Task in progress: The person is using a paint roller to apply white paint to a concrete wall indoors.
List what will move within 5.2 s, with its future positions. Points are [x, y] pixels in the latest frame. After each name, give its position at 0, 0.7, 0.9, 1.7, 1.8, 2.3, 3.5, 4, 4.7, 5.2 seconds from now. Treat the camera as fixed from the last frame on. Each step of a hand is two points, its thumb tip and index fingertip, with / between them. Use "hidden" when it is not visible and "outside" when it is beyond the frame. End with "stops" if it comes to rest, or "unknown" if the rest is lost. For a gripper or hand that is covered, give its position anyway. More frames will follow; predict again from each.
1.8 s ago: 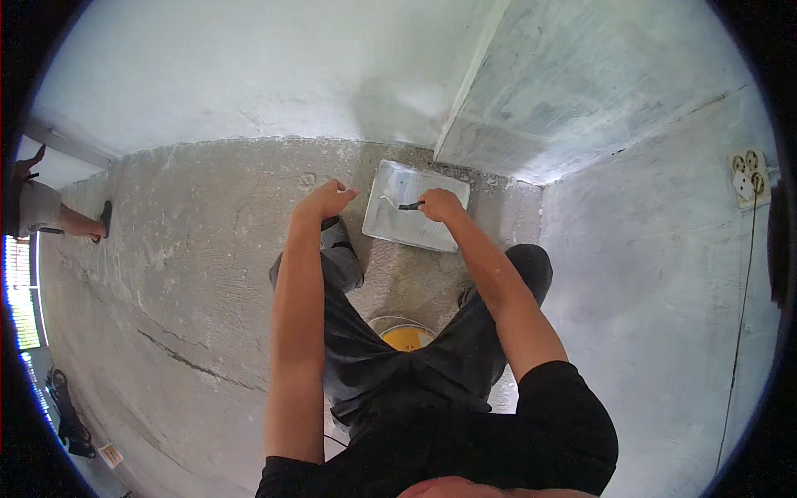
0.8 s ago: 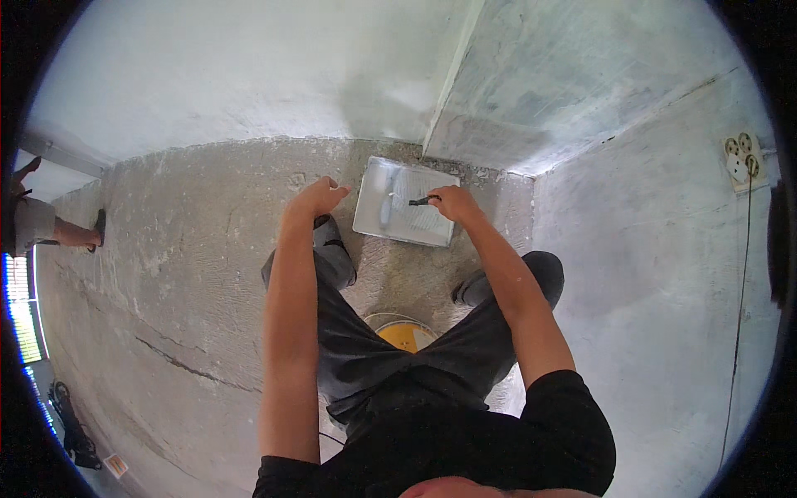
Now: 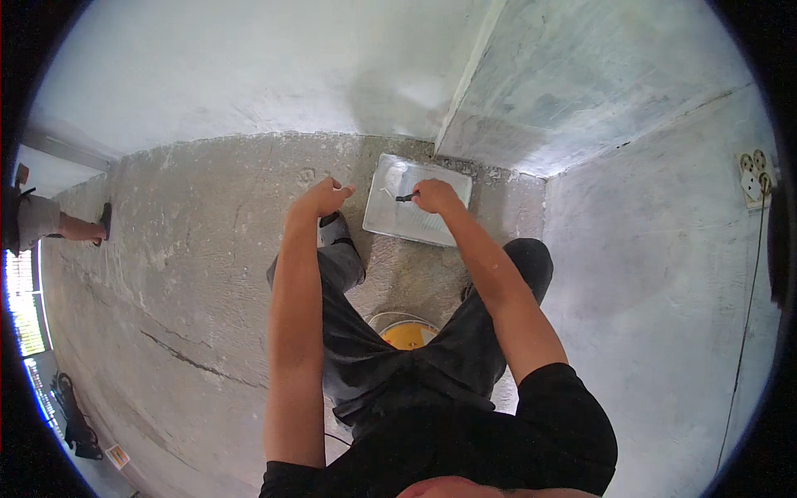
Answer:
small paint roller with black handle: [394, 195] [398, 201] [407, 199] [437, 210] [434, 213] [434, 210] [444, 203] [433, 211] [439, 216] [439, 217]
left hand: [352, 190]/[334, 190] [350, 186]/[334, 186] [357, 186]/[340, 185] [399, 195]/[379, 181] [405, 196]/[385, 181] stops
right hand: [416, 203]/[417, 198] [418, 216]/[420, 213] [430, 219]/[431, 214] [467, 244]/[472, 238] [460, 249]/[465, 243] [455, 252]/[461, 247] [446, 249]/[453, 249] [440, 252]/[447, 251] [441, 246]/[444, 250] [445, 250]/[447, 258]

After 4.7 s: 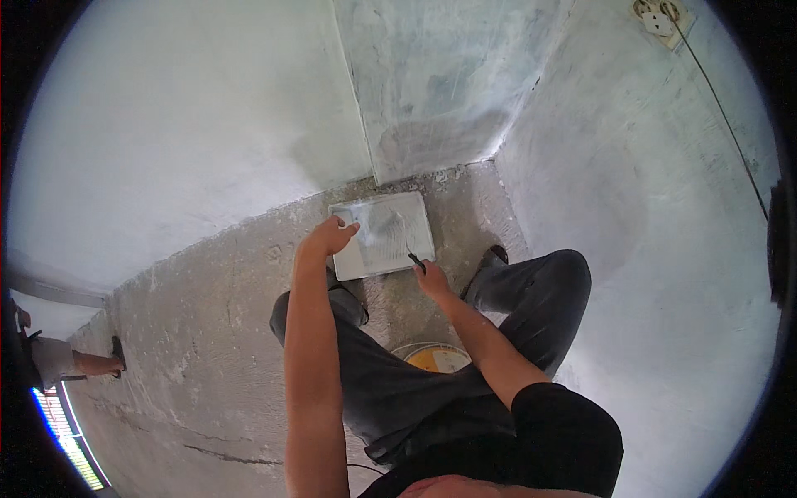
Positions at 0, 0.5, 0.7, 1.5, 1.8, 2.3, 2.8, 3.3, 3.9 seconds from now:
small paint roller with black handle: [403, 239] [405, 240] [399, 236] [429, 226] [426, 230] [398, 214] [421, 236] [382, 227] [400, 239]
left hand: [357, 228]/[339, 225] [353, 227]/[335, 223] [348, 225]/[331, 223] [350, 221]/[333, 218] [350, 219]/[333, 218] [337, 223]/[321, 222] [348, 220]/[330, 219] [337, 223]/[320, 222] [341, 221]/[323, 223]
right hand: [417, 266]/[422, 268] [423, 268]/[430, 275] [415, 255]/[422, 262] [453, 243]/[460, 242] [452, 245]/[460, 246] [418, 226]/[428, 228] [447, 244]/[456, 244] [402, 235]/[415, 235] [427, 254]/[439, 256]

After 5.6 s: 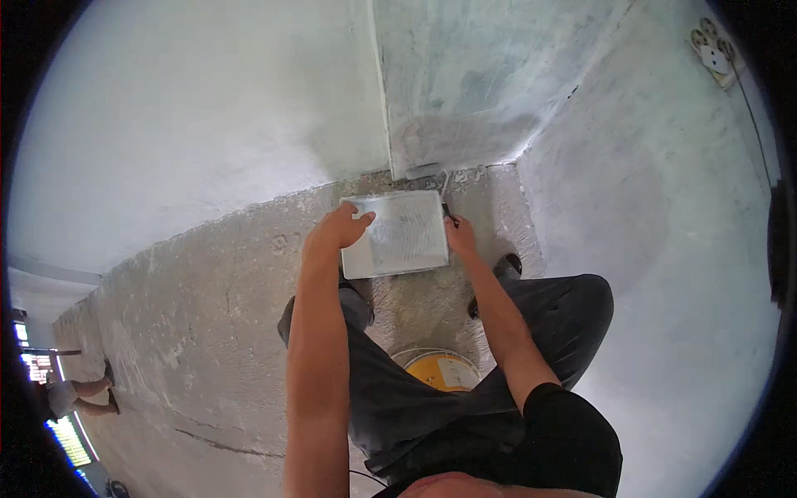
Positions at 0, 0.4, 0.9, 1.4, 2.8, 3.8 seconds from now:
small paint roller with black handle: [443, 188] [445, 173] [443, 166] [462, 148] [456, 155] [455, 161]
left hand: [371, 216]/[351, 210] [387, 215]/[365, 210] [377, 215]/[357, 208] [378, 214]/[357, 209] [376, 214]/[354, 209] [388, 214]/[366, 207]
right hand: [446, 217]/[449, 219] [448, 216]/[451, 213] [446, 216]/[450, 212] [460, 204]/[461, 199] [457, 205]/[458, 199] [456, 209]/[459, 207]

